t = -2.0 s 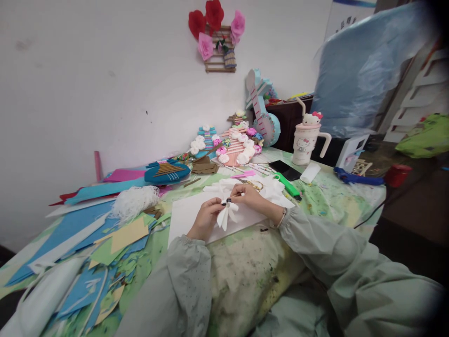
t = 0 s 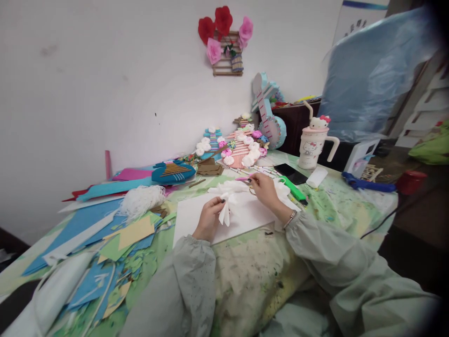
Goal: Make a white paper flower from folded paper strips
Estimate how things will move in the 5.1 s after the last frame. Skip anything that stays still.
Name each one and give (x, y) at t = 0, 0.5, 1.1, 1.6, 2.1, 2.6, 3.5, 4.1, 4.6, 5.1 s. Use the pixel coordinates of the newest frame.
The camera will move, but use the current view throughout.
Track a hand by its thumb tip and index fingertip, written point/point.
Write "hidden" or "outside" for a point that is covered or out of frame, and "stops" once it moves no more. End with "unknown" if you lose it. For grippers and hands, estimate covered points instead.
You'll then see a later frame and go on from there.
white folded paper flower: (227, 204) (234, 212) stops
left hand: (229, 203)/(229, 201) (237, 210)/(237, 206) (239, 212)/(239, 209) (239, 213)/(239, 207) (234, 205)/(236, 205) (236, 208)/(237, 204) (236, 207)/(231, 207) (234, 207)/(232, 203) stops
right hand: (251, 180)/(249, 182) (234, 197)/(230, 193) (234, 199)/(236, 201) (236, 199)/(238, 202) (236, 201)/(238, 204) (237, 203)/(237, 205) (234, 207)/(236, 203) (236, 200)/(230, 197) stops

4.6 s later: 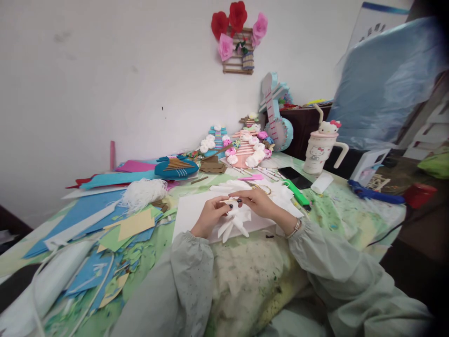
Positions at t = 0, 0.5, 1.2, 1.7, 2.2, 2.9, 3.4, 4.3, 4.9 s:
left hand: (235, 207)/(235, 200) (234, 208)/(236, 202) (232, 202)/(235, 201) (230, 200)/(234, 204) (232, 202)/(234, 201) (235, 203)/(236, 203) (236, 205)/(238, 204) (238, 204)/(238, 213) (240, 206)/(241, 206)
right hand: (242, 198)/(230, 196) (240, 198)/(229, 196) (238, 199)/(229, 197) (238, 201)/(229, 201) (237, 201)/(232, 200) (239, 200)/(234, 202) (236, 201)/(237, 205) stops

